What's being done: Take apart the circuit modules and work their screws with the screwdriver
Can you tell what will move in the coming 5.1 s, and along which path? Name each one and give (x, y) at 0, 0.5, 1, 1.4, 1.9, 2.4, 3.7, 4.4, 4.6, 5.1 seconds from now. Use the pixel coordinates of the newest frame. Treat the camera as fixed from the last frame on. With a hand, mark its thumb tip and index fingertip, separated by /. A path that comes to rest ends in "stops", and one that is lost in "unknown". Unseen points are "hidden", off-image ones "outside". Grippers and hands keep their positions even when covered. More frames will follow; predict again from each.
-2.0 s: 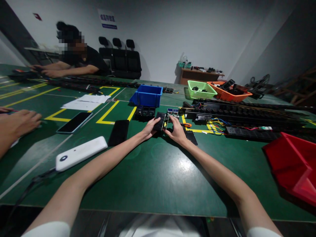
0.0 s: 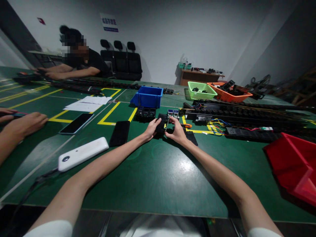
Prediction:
left hand: (162, 119)/(164, 119) (155, 116)/(160, 120) (154, 116)/(161, 119) (154, 116)/(160, 119) (154, 116)/(160, 118) (155, 117)/(160, 119) (163, 121)/(164, 119) stops

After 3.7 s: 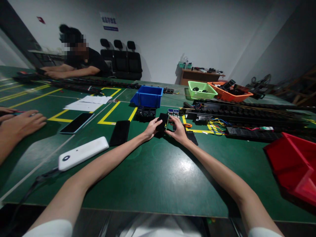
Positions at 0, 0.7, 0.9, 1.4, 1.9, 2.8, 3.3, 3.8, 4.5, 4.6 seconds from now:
green circuit board: (167, 122) (166, 123) (166, 123) (166, 124) (166, 123) (160, 119) (163, 121) (165, 121) stops
left hand: (163, 121)/(164, 119) (163, 121)/(165, 119) (163, 121)/(165, 119) (164, 122)/(166, 119) (166, 127)/(166, 120) (161, 122)/(162, 120) (163, 123)/(162, 119) (162, 121)/(162, 117) (164, 125)/(161, 117) (164, 125)/(161, 117)
right hand: (166, 131)/(169, 116) (165, 131)/(169, 116) (165, 131)/(169, 116) (165, 131)/(169, 117) (165, 131)/(168, 117) (171, 126)/(166, 123) (167, 129)/(167, 123) (171, 124)/(172, 117) stops

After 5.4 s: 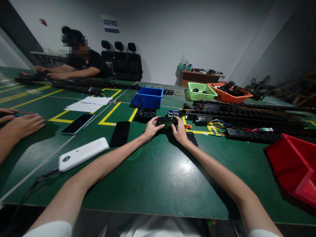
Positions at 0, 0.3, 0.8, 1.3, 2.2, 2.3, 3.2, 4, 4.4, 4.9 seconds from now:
left hand: (164, 126)/(161, 117) (164, 126)/(161, 118) (163, 122)/(163, 119) (163, 122)/(163, 121) (163, 122)/(164, 120) (163, 122)/(164, 120) (162, 120)/(161, 119) stops
right hand: (173, 124)/(174, 116) (173, 124)/(173, 117) (174, 123)/(174, 117) (174, 122)/(174, 119) (175, 122)/(173, 119) (175, 122)/(173, 119) (180, 116)/(179, 114) (179, 142)/(174, 129) (179, 140)/(174, 132) (177, 135)/(173, 132)

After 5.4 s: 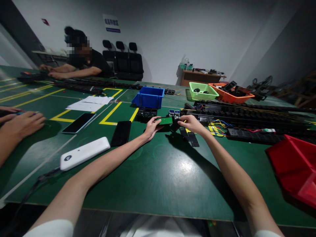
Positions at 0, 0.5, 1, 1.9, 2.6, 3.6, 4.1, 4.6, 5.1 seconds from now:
black module cover plate: (175, 124) (172, 121) (168, 122) (169, 124) (169, 124) (170, 124) (169, 124) stops
left hand: (161, 120)/(161, 118) (160, 120)/(162, 119) (160, 119)/(163, 119) (165, 123)/(164, 120) (165, 123)/(164, 121) (165, 124)/(164, 121) (166, 126)/(164, 122) (165, 127)/(164, 120) (167, 128)/(165, 120)
right hand: (178, 122)/(180, 126) (177, 120)/(178, 117) (174, 122)/(175, 119) (175, 123)/(176, 120) (174, 128)/(172, 121) (175, 128)/(172, 121) (174, 129)/(171, 122) (175, 125)/(174, 118) (174, 127)/(172, 119)

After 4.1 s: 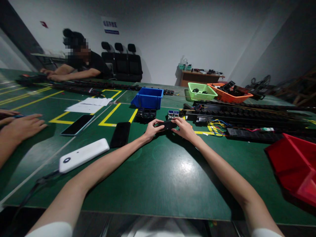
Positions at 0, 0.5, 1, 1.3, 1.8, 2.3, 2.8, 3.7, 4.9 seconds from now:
left hand: (165, 126)/(163, 123) (164, 128)/(163, 120) (166, 129)/(164, 120) stops

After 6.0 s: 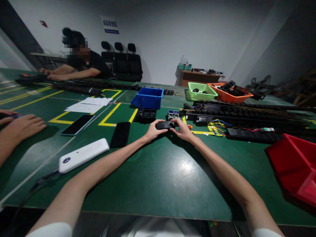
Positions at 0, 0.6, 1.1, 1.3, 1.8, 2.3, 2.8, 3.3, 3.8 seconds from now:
black plastic module housing: (164, 126) (166, 127) (165, 130) (163, 130) (163, 130) (161, 129) stops
left hand: (168, 130)/(165, 122) (165, 124)/(166, 122) (166, 129)/(168, 121) stops
right hand: (171, 129)/(171, 122) (172, 128)/(171, 121) (172, 128)/(171, 119) (170, 129)/(170, 120) (169, 127)/(169, 126) (168, 127)/(166, 127) (167, 129)/(165, 127) stops

